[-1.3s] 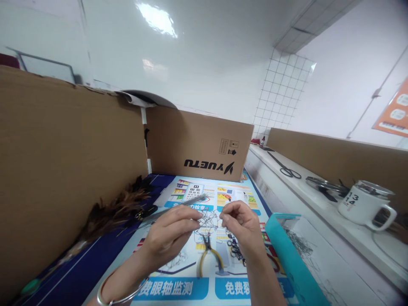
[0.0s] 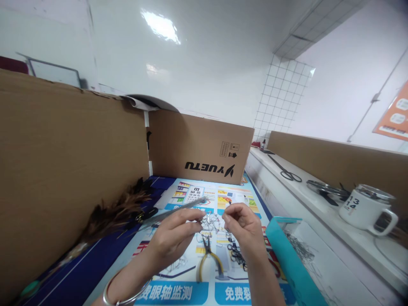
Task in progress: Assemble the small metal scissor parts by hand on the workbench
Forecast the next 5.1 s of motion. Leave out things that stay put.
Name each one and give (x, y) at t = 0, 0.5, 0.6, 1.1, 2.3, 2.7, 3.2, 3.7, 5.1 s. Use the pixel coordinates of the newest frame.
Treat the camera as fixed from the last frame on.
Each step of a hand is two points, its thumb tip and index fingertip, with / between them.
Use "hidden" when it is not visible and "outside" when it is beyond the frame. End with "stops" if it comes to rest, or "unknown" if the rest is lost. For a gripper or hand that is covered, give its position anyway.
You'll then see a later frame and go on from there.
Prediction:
bunch of small metal wire parts: (212, 223) (210, 227) (209, 226) (210, 229) (210, 229) (208, 225) (207, 226) (201, 228) (168, 253)
left hand: (194, 227)/(202, 230) (195, 228)/(202, 233) (195, 227)/(201, 232) (195, 230)/(203, 234) (194, 229)/(200, 233) (195, 226)/(202, 218) (194, 226)/(202, 220) (189, 225)/(199, 224) (168, 243)/(167, 248)
right hand: (226, 216)/(226, 215) (222, 224)/(217, 220) (217, 230)/(213, 220) (221, 215)/(220, 219) (221, 213)/(221, 219) (221, 214)/(221, 219) (218, 215)/(219, 217) (210, 217)/(212, 218) (193, 251)/(195, 256)

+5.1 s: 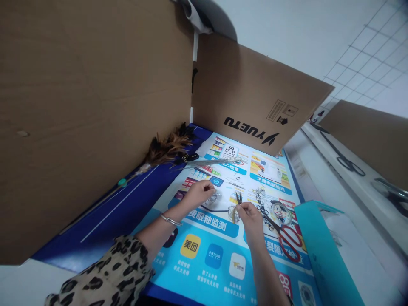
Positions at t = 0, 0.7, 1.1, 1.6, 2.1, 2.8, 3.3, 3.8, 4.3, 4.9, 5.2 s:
bunch of small metal wire parts: (214, 197) (231, 206) (229, 199) (229, 201) (233, 204) (231, 206) (229, 208) (227, 207) (228, 211) stops
left hand: (215, 190)/(214, 193) (230, 204)/(230, 206) (221, 196)/(222, 200) (222, 196)/(223, 200) (230, 207)/(231, 209) (229, 208)/(232, 209) (227, 209)/(229, 210) (225, 207)/(229, 207) (223, 206)/(225, 208) (226, 211)/(231, 213) (227, 210)/(230, 212)
right hand: (239, 205)/(239, 209) (235, 206)/(234, 207) (240, 208)/(240, 209) (255, 207)/(256, 206) (235, 212)/(232, 209) (234, 214)/(232, 206) (232, 216)/(228, 205) (230, 217)/(228, 203) (235, 214)/(230, 206) stops

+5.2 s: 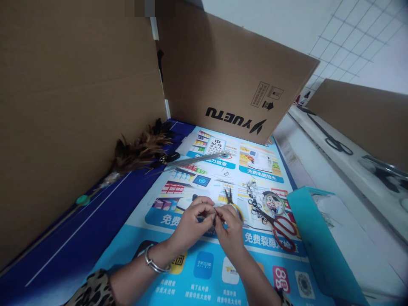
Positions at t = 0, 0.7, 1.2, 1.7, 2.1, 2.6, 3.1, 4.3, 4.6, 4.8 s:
right hand: (219, 216)/(214, 210) (222, 219)/(216, 215) (221, 218)/(215, 214) (221, 218)/(215, 213) (230, 209)/(227, 206) (283, 204)/(279, 204) (277, 208)/(277, 209) (279, 207)/(278, 206) (276, 203)/(276, 205) (280, 201)/(279, 203)

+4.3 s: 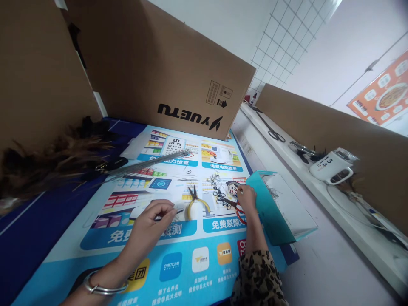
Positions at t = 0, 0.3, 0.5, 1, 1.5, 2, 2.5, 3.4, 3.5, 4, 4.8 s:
small dark metal ring: hidden hidden (236, 185) (216, 191) (178, 204) (177, 205) (175, 207) hidden hidden hidden hidden
left hand: (174, 211)/(173, 214) (175, 211)/(173, 214) (175, 211)/(173, 214) (175, 210)/(175, 211) (168, 203)/(168, 208) (172, 202)/(172, 208) (170, 201)/(171, 206) (173, 204)/(174, 208) (173, 205)/(174, 208) (175, 207)/(176, 209) (178, 209)/(177, 211)
right hand: (239, 190)/(239, 190) (237, 188)/(237, 190) (239, 185)/(238, 187) (221, 187)/(220, 189) (182, 197)/(183, 201) (181, 206)/(178, 205) (180, 209)/(179, 208) (182, 208)/(176, 206) (183, 207)/(176, 205) (184, 205)/(179, 207) (184, 209)/(178, 208)

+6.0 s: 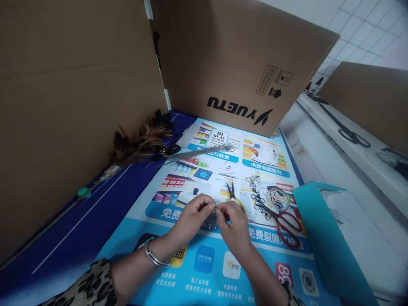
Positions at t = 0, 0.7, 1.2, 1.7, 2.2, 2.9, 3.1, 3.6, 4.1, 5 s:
bunch of small metal wire parts: (212, 218) (213, 218) (214, 219) (214, 221) (212, 220) (211, 223) (211, 224) (210, 226) stops

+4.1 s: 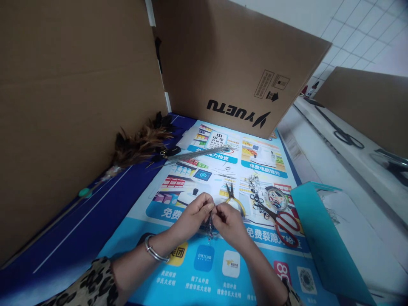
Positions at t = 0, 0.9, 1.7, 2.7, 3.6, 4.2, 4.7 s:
left hand: (213, 203)/(213, 209) (215, 203)/(212, 207) (214, 202)/(212, 206) (216, 210)/(216, 214) stops
right hand: (216, 214)/(216, 218) (217, 215)/(216, 217) (218, 212)/(217, 213) (222, 209)/(219, 213) (224, 214)/(222, 218) (218, 212)/(216, 208) (218, 211)/(215, 214)

